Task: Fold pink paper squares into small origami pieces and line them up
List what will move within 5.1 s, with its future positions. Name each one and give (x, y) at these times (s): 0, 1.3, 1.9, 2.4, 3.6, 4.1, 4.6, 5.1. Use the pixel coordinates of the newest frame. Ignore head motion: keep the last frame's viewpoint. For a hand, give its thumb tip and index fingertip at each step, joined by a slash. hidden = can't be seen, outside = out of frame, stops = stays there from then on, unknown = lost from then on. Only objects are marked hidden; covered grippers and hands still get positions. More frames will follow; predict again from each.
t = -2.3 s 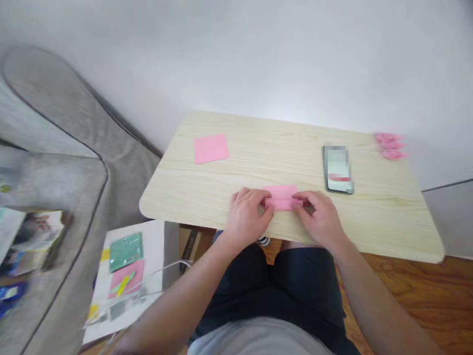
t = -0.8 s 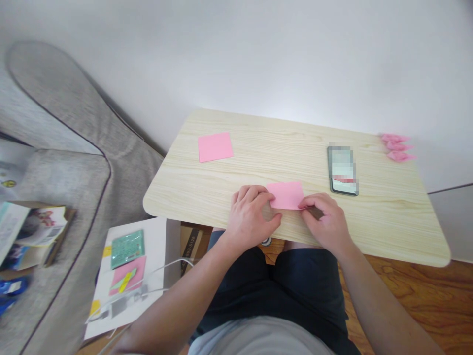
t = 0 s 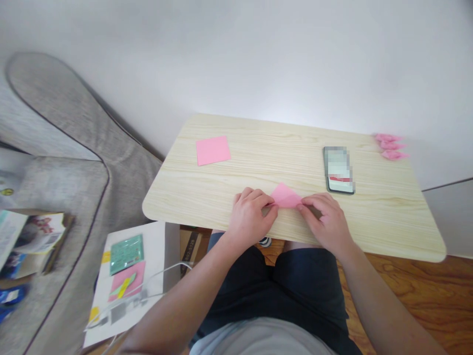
left hand: (275, 206)/(275, 207) (270, 199)/(264, 205) (269, 199)/(263, 204) (270, 204)/(265, 206) (269, 209)/(272, 209) (275, 200)/(273, 199) (274, 198)/(272, 194) (276, 199)/(275, 188)
right hand: (301, 206)/(299, 206) (292, 192)/(295, 194) (293, 192)/(296, 194) (295, 195)/(297, 197) (303, 213)/(300, 212) (302, 203)/(302, 193) stops

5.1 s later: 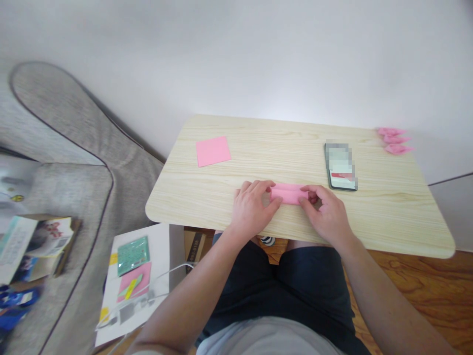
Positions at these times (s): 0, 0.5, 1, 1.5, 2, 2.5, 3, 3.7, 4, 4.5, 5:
left hand: (277, 198)/(275, 187) (276, 192)/(275, 186) (275, 194)/(277, 181) (272, 196)/(276, 191) (277, 200)/(280, 201) (267, 202)/(277, 197) (268, 197)/(275, 197) (280, 205)/(283, 204) (277, 207)/(282, 204) (276, 209)/(277, 207) (273, 203)/(272, 191)
right hand: (303, 199)/(301, 191) (302, 196)/(300, 189) (302, 197)/(300, 191) (306, 201)/(302, 193) (308, 201)/(303, 196) (299, 209)/(295, 208) (306, 209)/(301, 207) (297, 203)/(295, 204) (297, 201)/(296, 203) (300, 211)/(300, 208) (296, 198)/(298, 199)

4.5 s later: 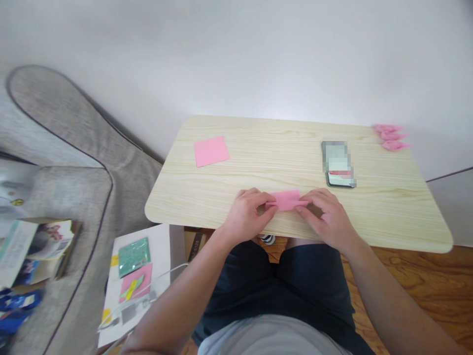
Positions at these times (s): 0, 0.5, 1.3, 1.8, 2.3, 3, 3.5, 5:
left hand: (274, 208)/(275, 205) (271, 201)/(270, 190) (275, 198)/(267, 193) (274, 198)/(267, 193) (277, 199)/(266, 193) (277, 199)/(267, 193) (276, 201)/(279, 199) (277, 206)/(273, 193)
right hand: (298, 209)/(298, 206) (294, 196)/(296, 197) (295, 197)/(298, 198) (296, 196)/(298, 198) (296, 196)/(299, 199) (296, 197)/(298, 198) (298, 197)/(299, 194) (296, 202)/(298, 191)

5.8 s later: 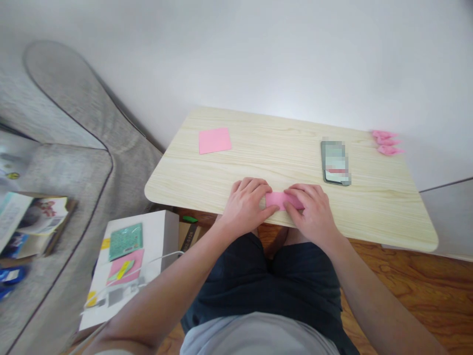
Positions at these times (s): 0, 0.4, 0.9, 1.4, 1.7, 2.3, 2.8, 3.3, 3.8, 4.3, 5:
pink origami paper: (282, 200) (282, 202) (283, 200) (291, 194) (293, 190) (287, 186) (288, 185) (290, 183) (298, 192) (301, 189) (297, 205)
left hand: (277, 208)/(273, 194) (276, 210)/(273, 197) (272, 198)/(272, 184) (281, 187)/(279, 200) (282, 180)/(279, 194) (276, 171)/(275, 184) (285, 180)/(278, 197) (288, 186)/(281, 201) (292, 196)/(281, 209) (291, 196)/(284, 209) (288, 203)/(276, 212)
right hand: (287, 203)/(285, 193) (285, 203)/(285, 197) (287, 197)/(289, 196) (294, 190)/(297, 189) (298, 190)/(296, 190) (295, 192)/(293, 196) (295, 192)/(294, 198) (296, 192)/(293, 193) (308, 184)/(306, 184) (313, 181)/(310, 183) (304, 187)/(301, 189)

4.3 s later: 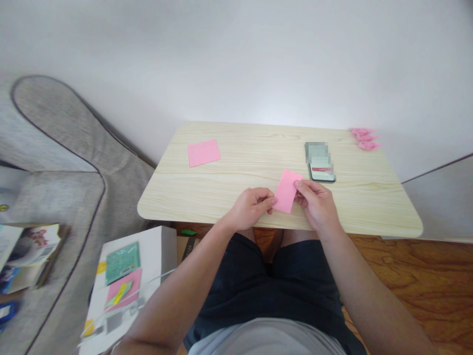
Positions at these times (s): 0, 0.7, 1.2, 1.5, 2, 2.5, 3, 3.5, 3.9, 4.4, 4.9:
pink origami paper: (287, 191) (284, 207) (285, 205) (282, 203) (279, 198) (277, 198) (277, 196) (278, 197) (279, 196) (273, 195) (275, 189)
left hand: (277, 199)/(273, 212) (276, 206)/(266, 216) (274, 204)/(263, 213) (271, 196)/(263, 208) (270, 191)/(263, 200) (268, 190)/(264, 198) (268, 190)/(266, 194) (268, 191)/(267, 194) (270, 191)/(268, 194) (266, 186)/(266, 189) (276, 192)/(274, 196)
right hand: (296, 183)/(295, 184) (290, 189)/(288, 191) (292, 188)/(292, 191) (293, 188)/(293, 194) (292, 187)/(291, 192) (292, 187)/(289, 191) (291, 189)/(288, 189) (291, 189)/(289, 189) (292, 187)/(288, 187) (288, 190)/(288, 192) (284, 194)/(284, 197)

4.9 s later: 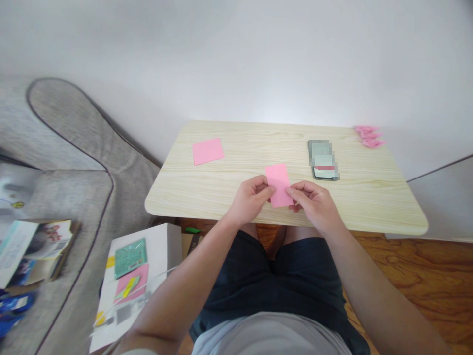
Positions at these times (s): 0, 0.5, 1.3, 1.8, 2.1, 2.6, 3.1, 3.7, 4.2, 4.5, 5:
pink origami paper: (279, 185) (282, 196) (283, 195) (283, 196) (284, 198) (285, 201) (285, 201) (280, 194) (279, 200) (280, 194) (282, 195)
left hand: (279, 188)/(277, 192) (281, 189)/(279, 186) (274, 188)/(279, 189) (279, 186)/(279, 187) (283, 188)/(279, 198) (286, 191)/(280, 200) (286, 190)/(279, 202) (280, 186)/(278, 196) (281, 188)/(277, 195) (277, 191)/(275, 192) (277, 192)/(274, 191)
right hand: (287, 190)/(287, 194) (289, 190)/(290, 186) (287, 192)/(285, 190) (286, 196)/(288, 188) (288, 191)/(288, 193) (288, 191)/(290, 195) (290, 189)/(290, 199) (286, 194)/(286, 202) (284, 197)/(282, 204) (286, 193)/(286, 199) (287, 196)/(288, 194)

